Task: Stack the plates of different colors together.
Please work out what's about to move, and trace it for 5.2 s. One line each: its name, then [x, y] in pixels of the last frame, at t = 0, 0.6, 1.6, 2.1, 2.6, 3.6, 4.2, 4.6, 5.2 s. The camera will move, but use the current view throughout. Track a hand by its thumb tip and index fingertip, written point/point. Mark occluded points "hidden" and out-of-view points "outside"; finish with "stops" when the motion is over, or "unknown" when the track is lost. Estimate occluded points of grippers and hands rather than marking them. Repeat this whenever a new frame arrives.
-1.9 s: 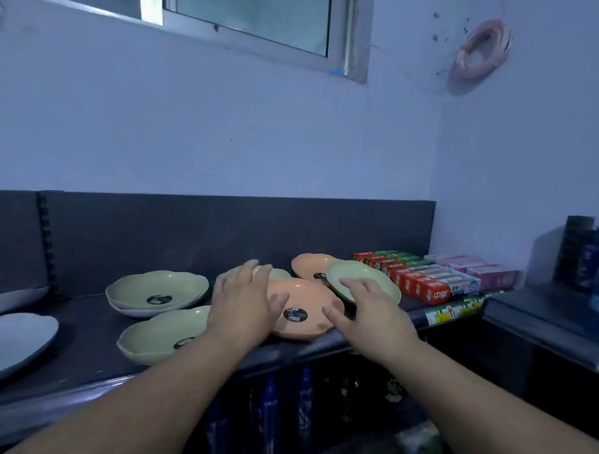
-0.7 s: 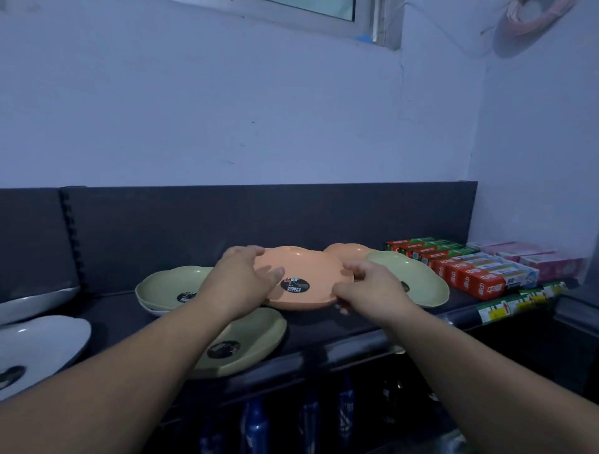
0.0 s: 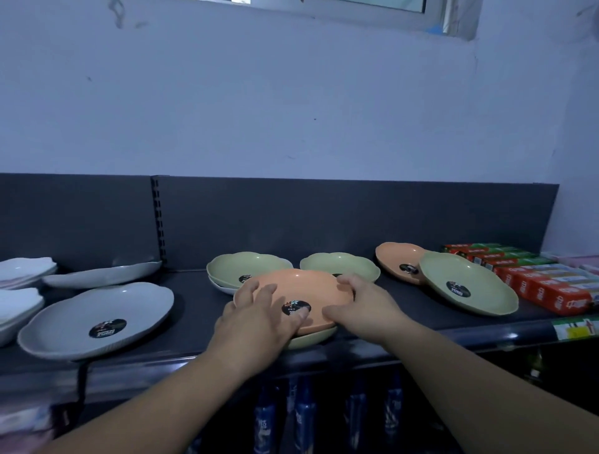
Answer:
orange scalloped plate: [296, 300] [291, 305] [296, 319] [296, 319] [296, 319] [296, 319] [296, 319] hidden hidden
green scalloped plate: [341, 268] [341, 268] [341, 268] [343, 269] [341, 260] [305, 272] [288, 295] [290, 304] [264, 304]
left hand: [304, 309]/[274, 281] [295, 309]/[266, 280] [332, 268]/[317, 248] [334, 271]/[321, 253] [326, 255]/[315, 239] [274, 269]/[257, 248] [279, 307]/[249, 276] [278, 305]/[249, 274] [365, 282]/[344, 251]
right hand: [324, 307]/[334, 272] [315, 315]/[327, 280] [363, 291]/[376, 274] [354, 277]/[366, 269] [362, 275]/[359, 273] [341, 274]/[336, 278] [322, 305]/[330, 296] [318, 308]/[330, 291] [374, 291]/[392, 269]

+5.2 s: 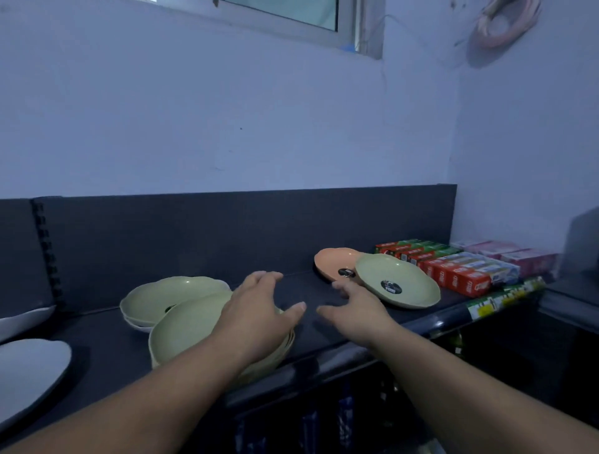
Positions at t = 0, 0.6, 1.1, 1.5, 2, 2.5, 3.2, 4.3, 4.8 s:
green scalloped plate: [397, 281] [397, 278] [394, 281] [380, 264] [309, 257] [239, 296] [226, 335] [307, 284] [307, 284]
orange scalloped plate: [338, 265] [338, 265] [338, 265] [338, 265] [338, 265] [338, 265] [338, 265] [338, 265] [353, 269]
left hand: [304, 299]/[281, 268] [395, 274]/[368, 253] [390, 276]/[365, 258] [389, 266]/[360, 240] [320, 260]/[280, 223] [243, 308]/[192, 268] [207, 339]/[169, 308] [314, 271]/[286, 243] [347, 271]/[323, 263]
right hand: [315, 304]/[331, 279] [409, 279]/[416, 260] [420, 287]/[424, 266] [406, 277]/[410, 255] [342, 268]/[344, 248] [276, 299]/[280, 268] [255, 326]/[271, 286] [336, 285]/[343, 255] [374, 269]/[380, 251]

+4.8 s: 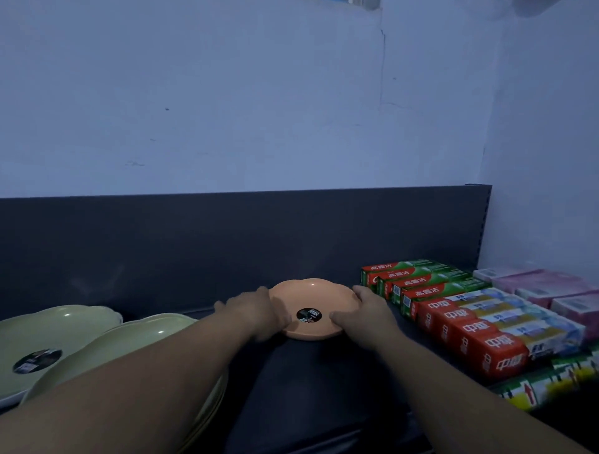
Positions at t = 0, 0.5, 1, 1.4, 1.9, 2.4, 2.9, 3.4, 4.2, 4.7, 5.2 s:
orange scalloped plate: [311, 307] [308, 286] [201, 285] [108, 338] [102, 394] [110, 411] [103, 417] [55, 413] stops
green scalloped plate: [45, 344] [45, 344] [45, 344] [45, 344] [45, 344] [45, 344] [45, 344] [45, 344] [38, 348] [21, 302] [13, 285]
left hand: [290, 316]/[265, 297] [298, 306]/[277, 275] [186, 309]/[168, 256] [91, 381]/[79, 316] [72, 425]/[59, 361] [75, 423]/[45, 376] [65, 408]/[35, 372] outside outside outside outside
right hand: [332, 314]/[352, 284] [336, 317]/[354, 279] [249, 323]/[265, 275] [156, 348]/[208, 298] [154, 391]/[206, 349] [157, 398]/[211, 359] [144, 371]/[183, 308] [16, 347]/[69, 299] outside/[19, 326] outside/[35, 278] [10, 304]/[58, 237]

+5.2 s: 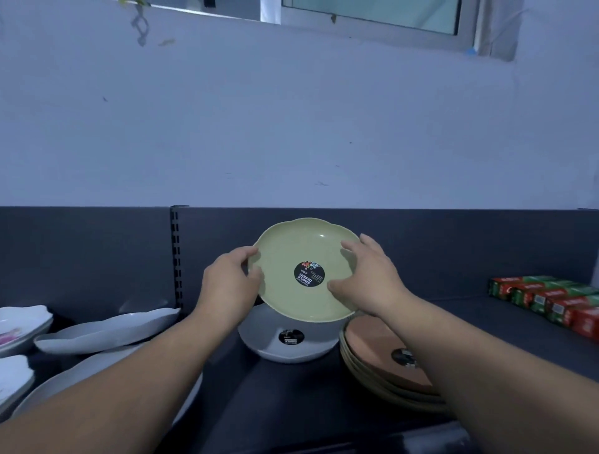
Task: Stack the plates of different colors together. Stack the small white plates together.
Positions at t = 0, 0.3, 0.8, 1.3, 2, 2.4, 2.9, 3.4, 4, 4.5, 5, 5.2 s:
green scalloped plate: [307, 270] [379, 285] [430, 338] [432, 334] [426, 320] stops
pale gray scalloped plate: [289, 334] [289, 334] [289, 334] [289, 334] [289, 334] [288, 329] [278, 305] [361, 289] [405, 332] [401, 332] [418, 336] [418, 336]
left hand: [256, 262]/[254, 241] [354, 282]/[326, 250] [437, 361]/[373, 304] [431, 360]/[376, 301] [265, 306]/[246, 284] [252, 338]/[241, 319] [221, 300]/[230, 291] [301, 297]/[315, 293] [369, 315]/[368, 335] [365, 314]/[336, 306] [256, 348]/[231, 321] [214, 351]/[198, 320]
right hand: [333, 281]/[342, 238] [399, 289]/[403, 252] [431, 334]/[427, 294] [431, 333]/[427, 295] [337, 311]/[335, 277] [297, 325]/[300, 290] [299, 313]/[304, 279] [393, 278]/[401, 250] [443, 326]/[441, 298] [433, 321]/[427, 286] [276, 325]/[282, 286] [232, 337]/[243, 296]

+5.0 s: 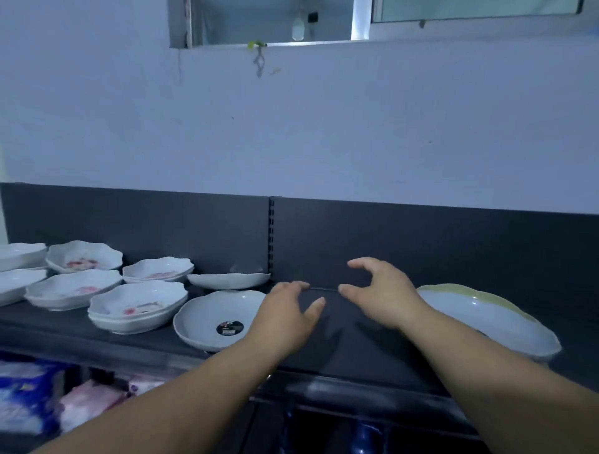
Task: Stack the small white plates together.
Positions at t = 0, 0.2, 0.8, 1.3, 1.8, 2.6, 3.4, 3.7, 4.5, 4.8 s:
pale gray scalloped plate: [229, 280] [229, 280] [229, 280] [229, 280] [234, 277] [319, 257] [493, 312] [484, 310] [472, 321] [486, 328]
left hand: [323, 295]/[307, 277] [294, 291]/[285, 272] [277, 305]/[265, 282] [218, 288]/[220, 269] [215, 273]/[220, 267] [302, 261]/[290, 235] [494, 311]/[471, 293] [494, 320]/[461, 292] [471, 320]/[437, 287] [371, 302]/[348, 276]
right hand: [339, 282]/[347, 257] [307, 286]/[317, 262] [301, 299]/[313, 278] [248, 294]/[261, 275] [247, 287]/[258, 268] [322, 279]/[339, 269] [524, 338]/[544, 326] [521, 341]/[525, 315] [485, 293]/[490, 295] [386, 288]/[394, 286]

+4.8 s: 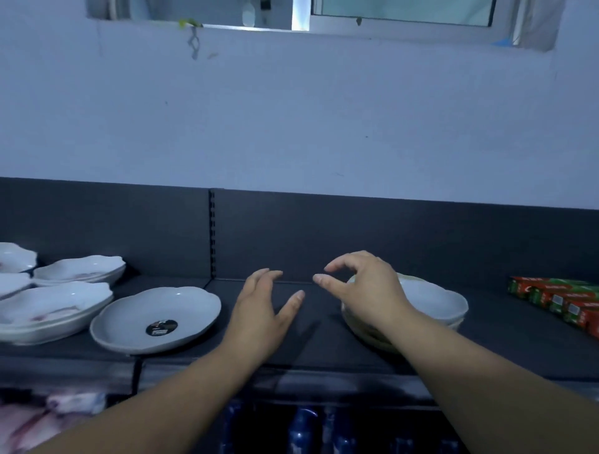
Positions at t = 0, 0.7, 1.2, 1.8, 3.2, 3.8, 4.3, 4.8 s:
pale gray scalloped plate: [157, 319] [173, 320] [217, 296] [368, 269] [367, 290] [399, 285] [399, 285] hidden
left hand: [300, 291]/[281, 266] [155, 316]/[141, 294] [188, 300]/[165, 260] [358, 274]/[327, 232] [384, 290]/[356, 261] [306, 289]/[282, 253] [51, 324]/[49, 285] outside
right hand: [314, 276]/[323, 273] [183, 323]/[207, 293] [223, 311]/[246, 277] [392, 253]/[408, 243] [427, 277]/[431, 273] [335, 259]/[345, 252] [85, 291]/[120, 279] [78, 289]/[111, 280]

